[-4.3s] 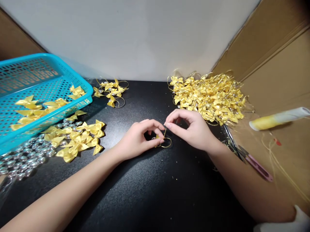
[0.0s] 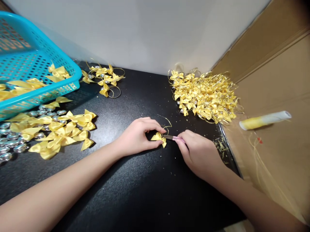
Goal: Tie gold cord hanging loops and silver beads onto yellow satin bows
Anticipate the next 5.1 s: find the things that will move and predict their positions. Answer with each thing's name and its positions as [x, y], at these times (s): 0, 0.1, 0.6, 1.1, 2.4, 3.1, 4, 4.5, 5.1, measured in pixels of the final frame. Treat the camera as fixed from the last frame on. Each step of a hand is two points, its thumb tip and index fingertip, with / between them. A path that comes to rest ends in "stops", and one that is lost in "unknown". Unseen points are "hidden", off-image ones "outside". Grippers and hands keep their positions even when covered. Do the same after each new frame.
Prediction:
yellow satin bow: [159, 138] [160, 138] [162, 139] [160, 138] [166, 135] [167, 135] [166, 133] [167, 138] [169, 139]
gold cord loop: [165, 131] [166, 131] [164, 130] [164, 130] [169, 143] [164, 148] [169, 129] hidden hidden
thin gold thread piece: [167, 121] [167, 120] [166, 120] [159, 117] stops
pink thread snips: [175, 139] [175, 138] [203, 134] [235, 144] [243, 146] stops
silver bead: hidden hidden [160, 142] [159, 141] hidden hidden [162, 137] [164, 140] [168, 142]
left hand: [162, 141]/[167, 135] [162, 141]/[167, 136] [161, 134]/[164, 129] [157, 128]/[152, 128] [161, 136]/[158, 146] [161, 138]/[156, 144] [166, 139]/[164, 123] [165, 135]/[158, 139] [166, 139]/[163, 144]
right hand: [177, 139]/[179, 145] [178, 138]/[179, 145] [206, 137]/[200, 136] [233, 144]/[233, 140] [173, 133]/[170, 138] [170, 133]/[169, 138] [169, 139]/[170, 140] [175, 135]/[171, 142] [172, 136]/[168, 135]

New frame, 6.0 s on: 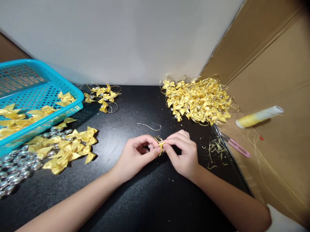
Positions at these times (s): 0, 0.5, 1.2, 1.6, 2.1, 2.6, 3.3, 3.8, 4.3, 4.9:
left hand: [162, 149]/[158, 150] [162, 149]/[157, 151] [161, 148]/[159, 152] [161, 154]/[161, 157] [163, 153]/[161, 156] [158, 151]/[159, 153] [158, 143]/[156, 155] [158, 143]/[158, 151] [156, 147]/[155, 158] [154, 145]/[152, 156]
right hand: [164, 143]/[161, 147] [164, 143]/[162, 148] [165, 142]/[163, 148] [167, 144]/[166, 150] [166, 146]/[161, 151] [164, 150]/[163, 154] [167, 144]/[166, 149] [166, 144]/[165, 151] [168, 144]/[167, 150] [165, 144]/[167, 153]

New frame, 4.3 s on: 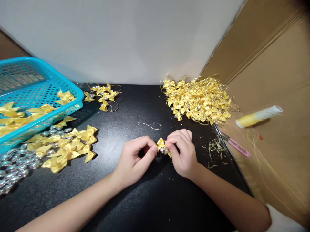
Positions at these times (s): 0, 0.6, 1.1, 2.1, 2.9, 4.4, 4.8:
yellow satin bow: [163, 146] [161, 149] [162, 148] [161, 148] [164, 147] [170, 147] [170, 147]
pink thread snips: [236, 146] [236, 146] [236, 146] [236, 146] [236, 146] [179, 170] [178, 169]
silver bead: [163, 150] [161, 152] [162, 151] [163, 151] [164, 149] [172, 151] [171, 150]
left hand: [156, 145]/[155, 157] [154, 144]/[152, 155] [156, 147]/[155, 157] [158, 149]/[157, 155] [161, 148]/[161, 143] [165, 157]/[171, 149] [165, 156]/[170, 148]
right hand: [169, 143]/[167, 149] [165, 143]/[167, 152] [167, 142]/[167, 152] [168, 142]/[167, 151] [176, 138]/[175, 141] [181, 165]/[175, 175] [179, 164]/[175, 174]

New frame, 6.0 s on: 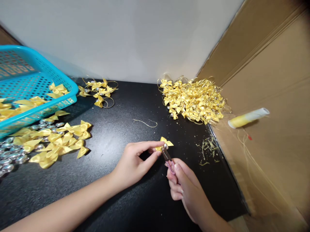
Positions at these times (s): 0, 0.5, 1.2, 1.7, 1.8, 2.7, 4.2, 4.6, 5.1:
yellow satin bow: [165, 144] [163, 142] [162, 142] [167, 146] [167, 147] [164, 148] [163, 153] stops
gold cord loop: hidden hidden hidden [169, 138] [168, 141] [156, 163] [159, 163] [164, 159] [170, 153]
pink thread snips: [170, 165] [169, 162] [216, 141] [226, 149] stops
left hand: [159, 153]/[165, 145] [158, 152]/[164, 144] [159, 150]/[163, 142] [160, 154]/[166, 141] [159, 154]/[165, 141] [160, 150]/[164, 150] [159, 154]/[162, 151] [159, 155]/[163, 151] [153, 145]/[154, 146]
right hand: [171, 159]/[167, 169] [169, 159]/[165, 166] [217, 148]/[212, 145] [197, 149]/[199, 135] [172, 156]/[170, 140] [164, 149]/[159, 148] [169, 149]/[167, 152] [168, 149]/[165, 152] [169, 145]/[166, 149]

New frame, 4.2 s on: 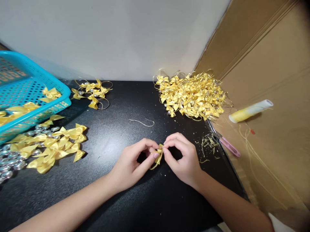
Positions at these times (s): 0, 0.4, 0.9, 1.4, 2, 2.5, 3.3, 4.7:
yellow satin bow: [159, 153] [160, 153] [158, 151] [157, 147] [158, 148] [149, 149] [153, 151] [153, 151]
gold cord loop: [155, 164] [161, 159] [167, 153] [162, 154] [159, 155] [175, 144] [157, 146] [154, 165]
left hand: [155, 154]/[158, 151] [156, 155]/[159, 152] [149, 146]/[150, 147] [159, 152]/[157, 159] [154, 153]/[152, 162] [150, 149]/[144, 157] [144, 147]/[144, 156] [149, 168]/[157, 166]
right hand: [166, 149]/[164, 152] [165, 148]/[161, 152] [165, 145]/[162, 149] [163, 148]/[157, 149] [164, 147]/[160, 151] [173, 138]/[169, 141] [169, 145]/[171, 154] [154, 167]/[153, 174]

